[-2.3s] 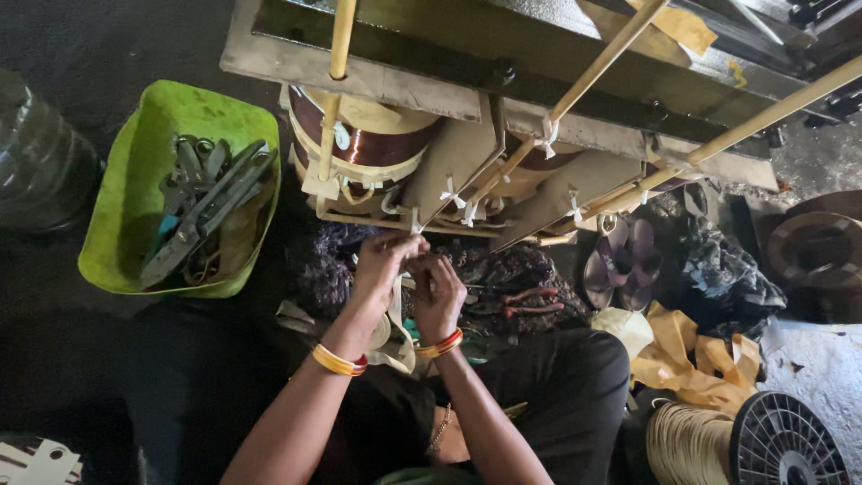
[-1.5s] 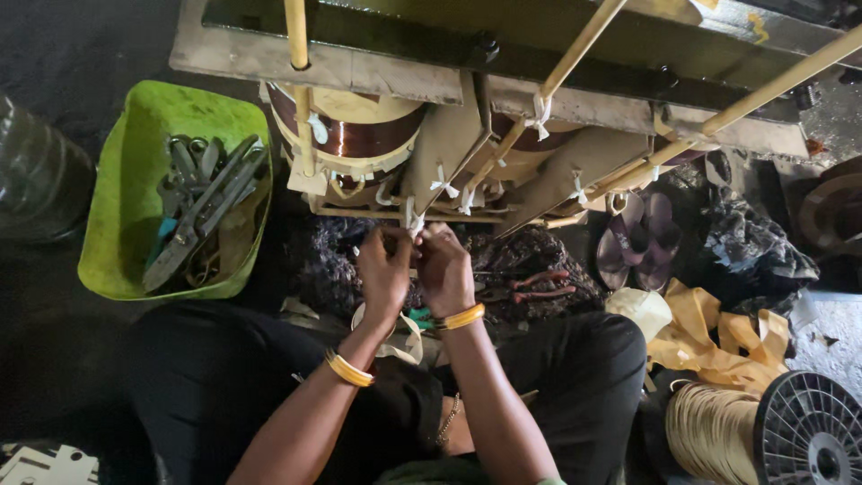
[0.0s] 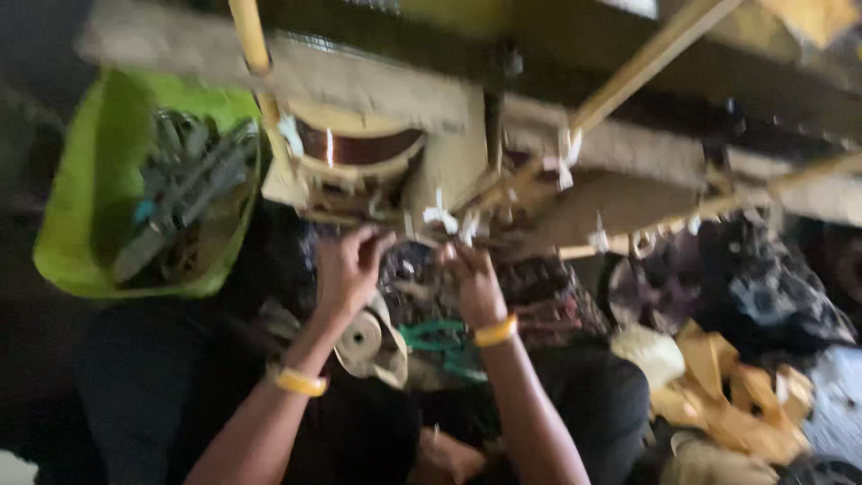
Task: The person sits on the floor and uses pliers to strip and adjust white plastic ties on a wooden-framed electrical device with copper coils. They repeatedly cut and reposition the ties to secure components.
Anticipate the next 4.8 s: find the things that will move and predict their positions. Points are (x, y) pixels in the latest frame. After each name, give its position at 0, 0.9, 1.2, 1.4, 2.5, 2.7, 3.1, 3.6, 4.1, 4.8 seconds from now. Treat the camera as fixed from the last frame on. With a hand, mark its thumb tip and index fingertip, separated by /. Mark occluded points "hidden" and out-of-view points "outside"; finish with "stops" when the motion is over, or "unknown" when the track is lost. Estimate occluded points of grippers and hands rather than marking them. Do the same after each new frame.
green-handled cutting pliers: (428, 335) (428, 335) (428, 335) (428, 335) (428, 335) (428, 335) (428, 335) (428, 335) (428, 335) (482, 325)
loose strip of white cotton tape: (411, 238) (403, 328) (384, 298) (401, 271) (410, 298) (408, 289) (410, 249) (422, 266) (401, 312) (399, 255)
left hand: (387, 231)/(386, 234) (386, 278)/(394, 249) (368, 253)/(369, 243) (350, 225)/(352, 212) (370, 253)/(379, 235) (364, 245)/(377, 230) (403, 248)/(396, 246) (414, 258)/(410, 268) (413, 265)/(393, 262) (401, 255)/(398, 248)
right hand: (445, 258)/(437, 245) (440, 280)/(433, 257) (402, 274)/(392, 255) (424, 265)/(412, 241) (436, 284)/(408, 258) (431, 268)/(425, 252) (424, 300)/(408, 287) (436, 289)/(420, 277) (429, 364)/(420, 334) (482, 345)/(487, 320)

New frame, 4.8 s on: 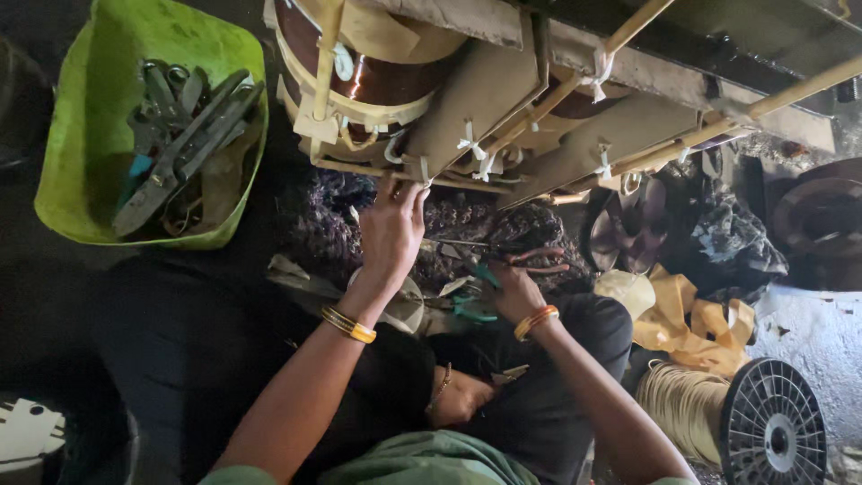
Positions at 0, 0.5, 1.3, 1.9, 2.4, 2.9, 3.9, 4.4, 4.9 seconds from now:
green-handled cutting pliers: (481, 271) (449, 221) (451, 212) (401, 232) (495, 285) stops
loose strip of white cotton tape: (420, 193) (416, 214) (422, 207) (366, 283) (389, 251) (417, 304) (415, 246) (422, 165) (380, 204)
left hand: (422, 192)/(419, 186) (419, 206)/(424, 204) (424, 197)/(426, 210) (373, 226)/(372, 235) (390, 243)/(393, 234) (346, 237)/(344, 217) (431, 217)/(437, 196) (436, 185)/(434, 179) (387, 183)/(370, 183)
right hand: (481, 288)/(485, 267) (445, 238)/(446, 228) (443, 229)/(446, 228) (419, 254)/(407, 242) (396, 271)/(389, 262) (436, 257)/(432, 256) (440, 199)/(427, 184) (437, 168)/(422, 160) (390, 182)/(389, 183)

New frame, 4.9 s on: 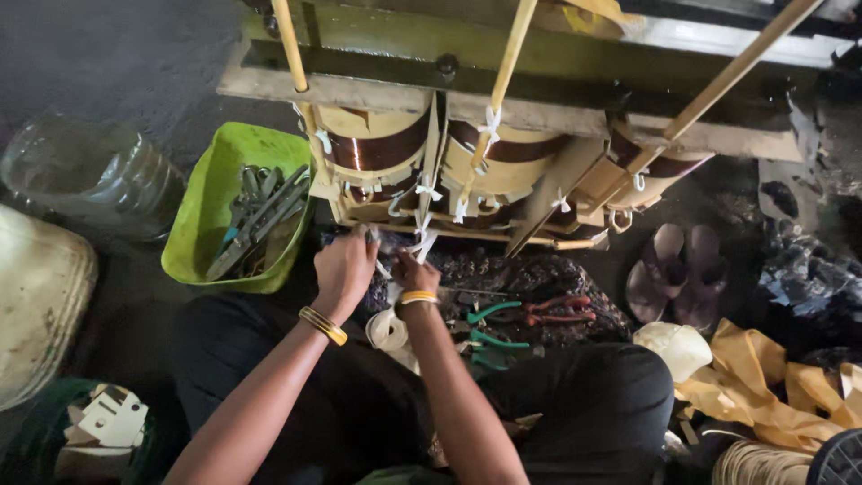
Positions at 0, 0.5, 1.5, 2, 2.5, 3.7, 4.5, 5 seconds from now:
loose strip of white cotton tape: (387, 267) (367, 299) (412, 254) (417, 278) (409, 305) (415, 266) (410, 269) (405, 268)
left hand: (378, 244)/(367, 246) (394, 244)/(389, 247) (405, 260)/(406, 250) (413, 272)/(419, 275) (420, 275)/(419, 277) (400, 265)/(402, 264) (401, 268)/(407, 273) (402, 281)/(396, 272)
right hand: (405, 251)/(404, 252) (403, 240)/(397, 238) (417, 271)/(413, 254) (418, 293)/(419, 290) (413, 302)/(410, 294) (443, 271)/(441, 276) (440, 272)/(427, 268) (418, 277)/(412, 273)

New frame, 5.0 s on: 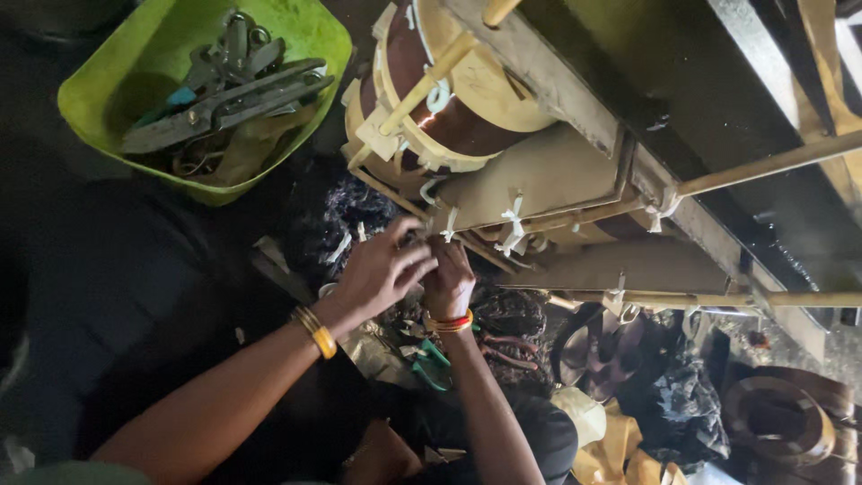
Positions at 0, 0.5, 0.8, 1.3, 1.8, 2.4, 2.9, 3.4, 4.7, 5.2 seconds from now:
green-handled cutting pliers: (435, 350) (435, 350) (435, 350) (435, 350) (435, 350) (435, 350) (435, 350) (456, 291) (447, 269) (421, 302)
loose strip of white cotton tape: (428, 245) (424, 274) (403, 285) (419, 268) (429, 248) (412, 264) (446, 237) (433, 250) (430, 263) (426, 241)
left hand: (426, 264)/(423, 250) (416, 251)/(418, 235) (411, 250)/(429, 233) (396, 232)/(414, 201) (431, 226)/(432, 229) (431, 231)/(418, 226) (439, 244)/(436, 238) (436, 249)/(439, 253) (429, 256)/(435, 260) (429, 249)/(435, 243)
right hand: (430, 256)/(429, 251) (441, 268)/(435, 252) (424, 262)/(418, 253) (457, 261)/(451, 253) (426, 272)/(424, 265) (438, 334)/(440, 299) (451, 354)/(448, 320) (450, 295)/(457, 285) (436, 283)/(438, 283) (424, 283)/(430, 258)

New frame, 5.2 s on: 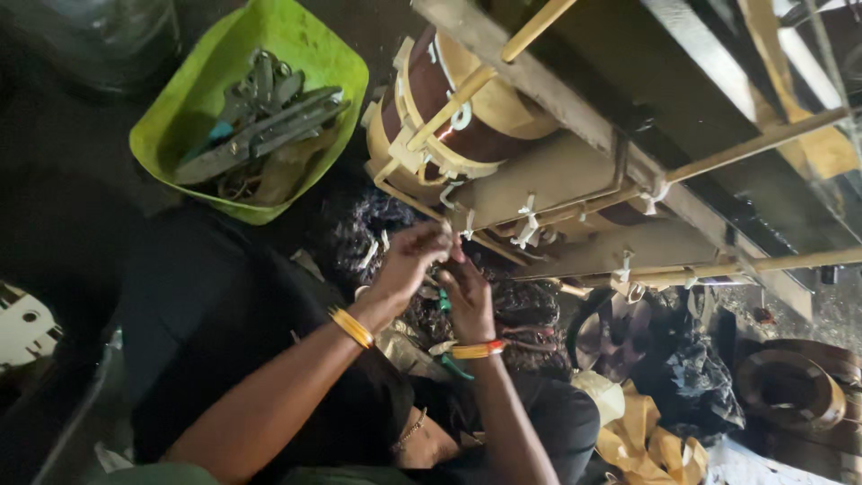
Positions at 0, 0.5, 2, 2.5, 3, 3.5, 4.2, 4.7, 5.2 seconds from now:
green-handled cutting pliers: (444, 292) hidden hidden (462, 316) stops
loose strip of white cotton tape: (442, 240) (409, 196) (436, 189) (434, 179) (428, 195) (405, 222) (424, 195) (438, 198) (412, 193)
left hand: (446, 246)/(451, 240) (398, 189)/(401, 184) (402, 220)/(399, 211) (409, 176)/(415, 156) (419, 189)/(428, 201) (421, 194)/(433, 199) (421, 200)/(420, 202) (418, 210)/(423, 200) (400, 207)/(412, 189)
right hand: (441, 278)/(445, 255) (431, 213)/(435, 201) (436, 199)/(443, 193) (433, 188)/(431, 183) (446, 206)/(425, 207) (416, 218)/(420, 210) (445, 206)/(436, 198) (462, 213)/(453, 227) (425, 216)/(416, 195)

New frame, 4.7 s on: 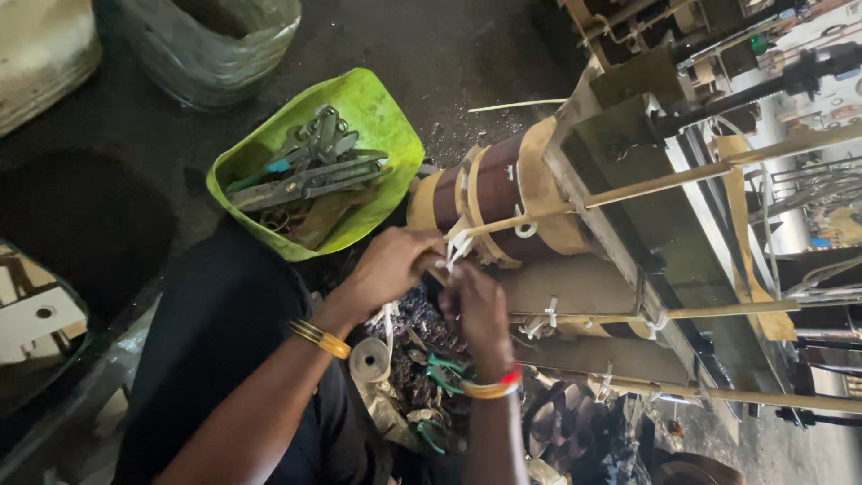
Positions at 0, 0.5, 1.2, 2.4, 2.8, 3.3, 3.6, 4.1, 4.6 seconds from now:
green-handled cutting pliers: (442, 372) (442, 372) (442, 372) (442, 372) (442, 372) (442, 372) (442, 372) (423, 324) (429, 245)
loose strip of white cotton tape: (451, 252) (434, 243) (438, 267) (417, 243) (409, 220) (376, 273) (406, 246) (405, 216) (392, 244)
left hand: (432, 259)/(439, 251) (416, 252)/(432, 239) (428, 244)/(435, 231) (395, 222)/(391, 223) (390, 217)/(375, 227) (383, 236)/(385, 237) (402, 195)/(402, 205) (412, 217)/(404, 224) (411, 227)/(414, 237)
right hand: (468, 269)/(457, 279) (447, 266)/(443, 247) (449, 257)/(438, 233) (444, 253)/(437, 230) (430, 277)/(417, 258) (398, 264)/(393, 236) (384, 359)/(396, 310) (410, 336)/(418, 325) (412, 258)/(416, 245)

